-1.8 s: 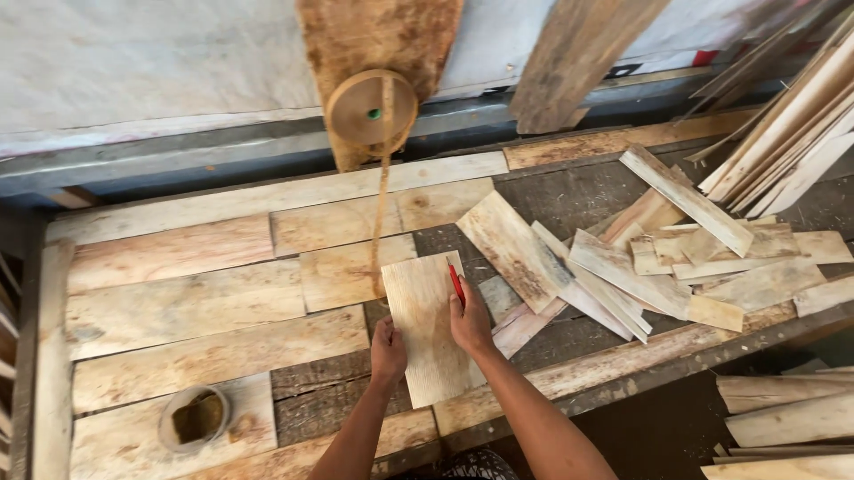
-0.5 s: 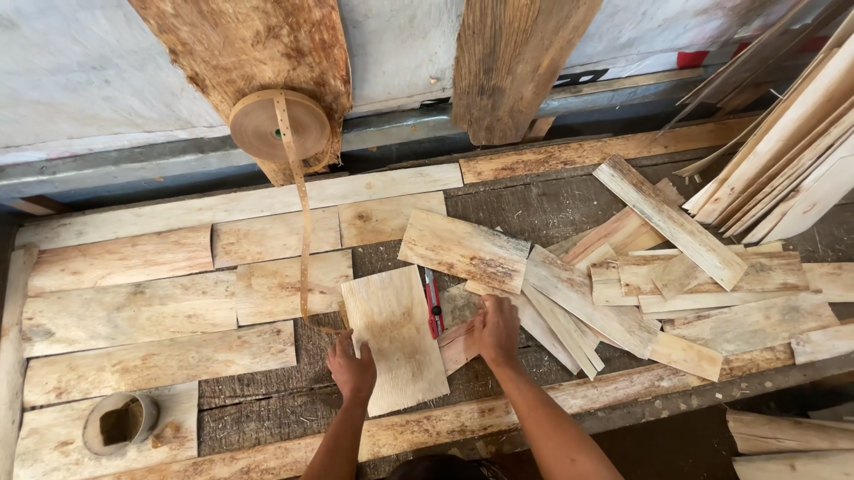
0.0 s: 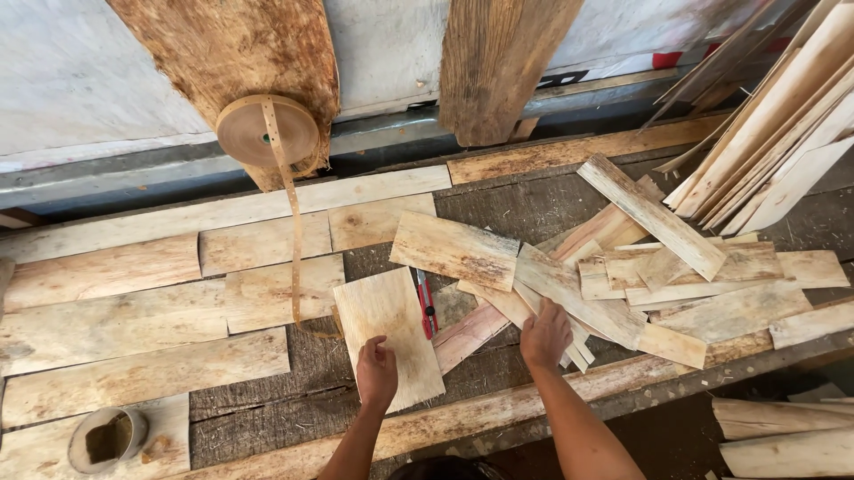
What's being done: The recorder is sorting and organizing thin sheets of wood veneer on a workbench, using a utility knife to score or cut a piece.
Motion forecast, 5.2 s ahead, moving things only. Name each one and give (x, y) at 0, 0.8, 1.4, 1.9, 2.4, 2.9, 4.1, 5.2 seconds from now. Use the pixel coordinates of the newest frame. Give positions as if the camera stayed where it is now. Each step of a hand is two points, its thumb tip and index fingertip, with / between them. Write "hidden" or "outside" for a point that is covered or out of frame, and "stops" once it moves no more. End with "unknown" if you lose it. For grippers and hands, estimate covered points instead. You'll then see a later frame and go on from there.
medium veneer piece with brown speckles: (514, 311) (514, 311) (514, 311) (520, 316) (506, 335) (554, 297) (417, 375) (378, 341)
long narrow pale veneer strip: (560, 328) (521, 304) (481, 322) (488, 299) stops
left hand: (389, 349)/(384, 339) (390, 352)/(385, 343) (397, 358)/(395, 351) (399, 355)/(399, 348) (436, 356)/(428, 344) (449, 364)/(442, 345) (379, 353)/(384, 354) (376, 346)/(367, 333)
right hand: (529, 317)/(545, 299) (508, 317)/(538, 304) (491, 305)/(493, 301) (508, 315)/(542, 298) (506, 306)/(505, 311) (549, 304)/(557, 300) (443, 329)/(438, 310) (443, 329)/(451, 316)

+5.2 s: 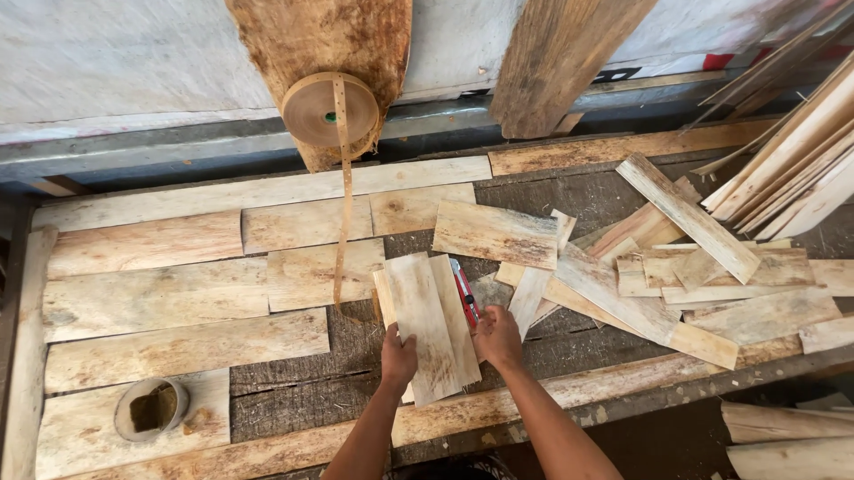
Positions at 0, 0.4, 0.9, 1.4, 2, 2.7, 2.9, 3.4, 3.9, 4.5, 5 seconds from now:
red utility knife: (466, 293) (472, 291) (476, 286) (476, 285) (476, 285) (476, 286) (478, 288) (481, 282) (466, 278) stops
medium veneer piece with brown speckles: (423, 328) (435, 327) (440, 327) (440, 327) (441, 327) (441, 327) (442, 327) stops
left hand: (413, 334)/(402, 322) (428, 334)/(409, 324) (436, 335)/(404, 307) (435, 336)/(403, 307) (437, 336)/(405, 307) (437, 337)/(406, 308) (438, 337)/(406, 304) (435, 335)/(424, 297) (438, 338)/(427, 298) (436, 344)/(429, 300) (433, 344)/(432, 298)
right hand: (480, 320)/(487, 308) (476, 311)/(482, 296) (472, 310)/(481, 292) (472, 310)/(480, 293) (472, 310)/(481, 294) (473, 310)/(482, 294) (472, 311)/(482, 294) (475, 302)/(486, 292) (465, 310)/(475, 271) stops

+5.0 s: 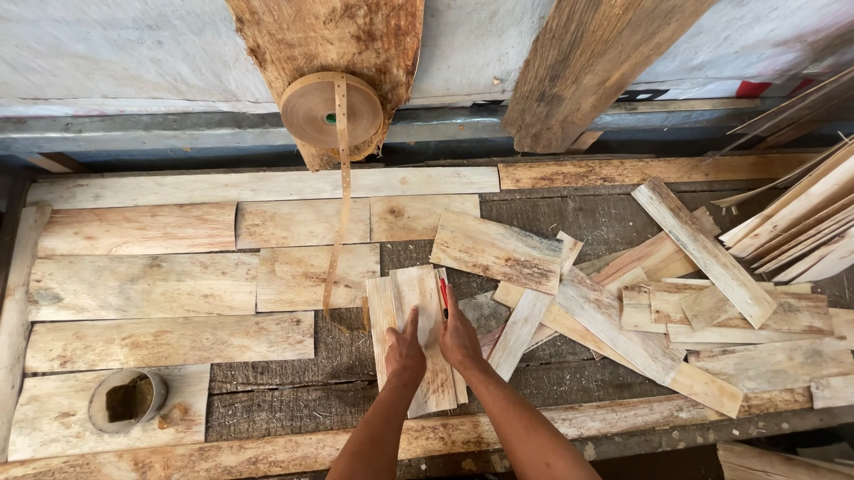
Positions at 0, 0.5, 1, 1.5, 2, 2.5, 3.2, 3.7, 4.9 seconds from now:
red utility knife: (443, 292) (442, 291) (442, 291) (443, 290) (450, 295) (453, 299) (448, 309) (451, 328) (456, 372)
left hand: (405, 356)/(409, 307) (407, 357)/(410, 306) (423, 358)/(413, 306) (433, 360)/(414, 306) (442, 359)/(418, 306) (441, 358)/(419, 305) (438, 356)/(415, 306) (428, 360)/(414, 305) (422, 362)/(412, 309)
right hand: (441, 321)/(455, 283) (441, 323)/(453, 281) (441, 322)/(452, 282) (442, 323)/(455, 284) (448, 330)/(463, 289) (450, 335)/(464, 292) (442, 346)/(460, 301) (448, 365)/(464, 320) (454, 413)/(471, 366)

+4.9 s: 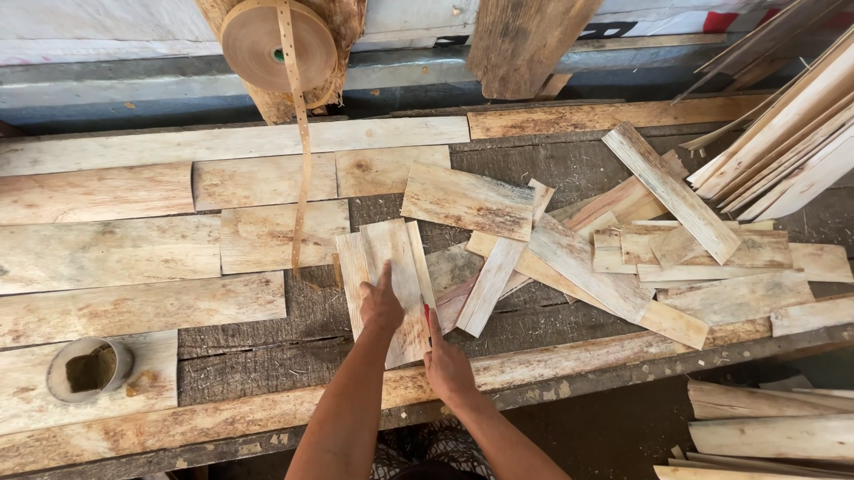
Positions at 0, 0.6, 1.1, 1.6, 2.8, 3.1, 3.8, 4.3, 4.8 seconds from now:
red utility knife: (427, 316) (431, 332) (436, 351) (442, 370) (421, 255) (411, 241) (405, 237) (409, 252) (417, 282)
right hand: (426, 355)/(442, 310) (430, 372)/(445, 325) (434, 391)/(452, 343) (441, 412)/(457, 363) (421, 282)/(434, 242) (411, 269)/(425, 231) (403, 265)/(418, 228) (408, 283)/(421, 243) (417, 316)/(429, 274)

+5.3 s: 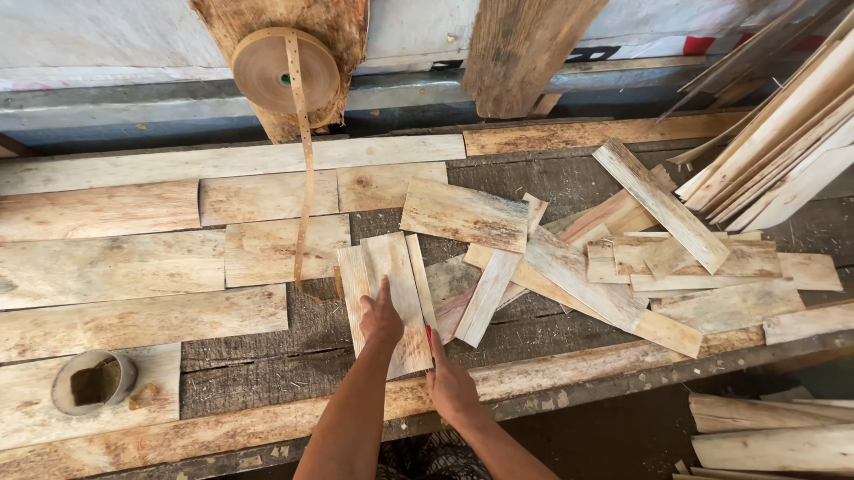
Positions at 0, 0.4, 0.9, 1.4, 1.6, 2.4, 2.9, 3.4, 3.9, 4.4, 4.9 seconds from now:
wide pale veneer sheet: (354, 288) (354, 288) (354, 288) (356, 297) (367, 312) (375, 330) (323, 337) (279, 354) (215, 384) (200, 392) (187, 401)
red utility knife: (430, 337) (438, 371) (482, 338) (483, 324) (483, 330) (484, 358) stops
medium veneer piece with brown speckles: (398, 304) (397, 305) (403, 297) (412, 307) (432, 298) (462, 280) stops
left hand: (384, 323)/(380, 276) (387, 323)/(379, 274) (395, 308)/(364, 276) (395, 313)/(397, 309) (378, 316)/(370, 311) (350, 329)/(353, 329) (337, 350)/(340, 342) (231, 389)/(202, 396) (216, 406)/(200, 387) (199, 407)/(199, 398) (199, 405)/(197, 402)
right hand: (430, 373)/(443, 331) (437, 410)/(452, 362) (481, 363)/(489, 346) (443, 324)/(448, 300) (452, 314)/(455, 296) (409, 352)/(417, 324) (419, 343)/(444, 323) (383, 328)/(393, 313) (356, 330)/(363, 316) (352, 337)/(357, 317) (350, 340)/(357, 322)

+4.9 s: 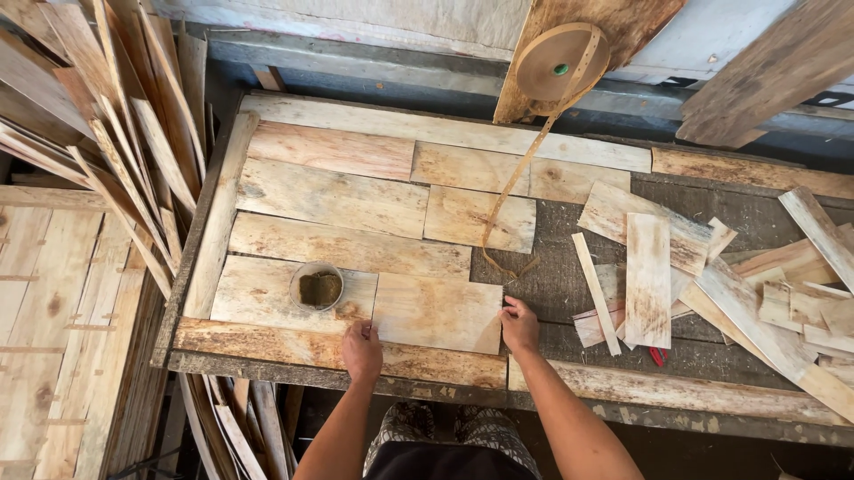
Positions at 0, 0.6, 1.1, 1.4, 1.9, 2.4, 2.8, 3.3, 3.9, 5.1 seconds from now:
wide pale veneer sheet: (438, 313) (437, 311) (440, 317) (453, 309) (574, 266) (659, 283) (720, 283) stops
red utility knife: (657, 356) (657, 356) (657, 356) (657, 356) (657, 356) (668, 347) (678, 339) (689, 330) (658, 314) (620, 299)
medium veneer piece with brown speckles: (649, 280) (649, 280) (649, 280) (649, 280) (649, 280) (688, 286) (669, 276) (568, 289) (581, 288) (585, 289)
left hand: (374, 328)/(370, 325) (364, 328)/(369, 325) (365, 334)/(370, 325) (370, 318)/(363, 321) (516, 309)/(509, 300) (532, 319)/(510, 303) (535, 322)/(508, 301) (540, 307)/(528, 298) (549, 305)/(531, 279) (553, 312)/(538, 278)
right hand: (500, 311)/(506, 297) (502, 311)/(507, 297) (504, 310)/(507, 298) (511, 309)/(505, 306) (555, 332)/(550, 331) (646, 325)/(685, 313) (653, 317)/(643, 315) (643, 335)/(669, 320) (628, 320)/(637, 309) (585, 313)/(594, 290)

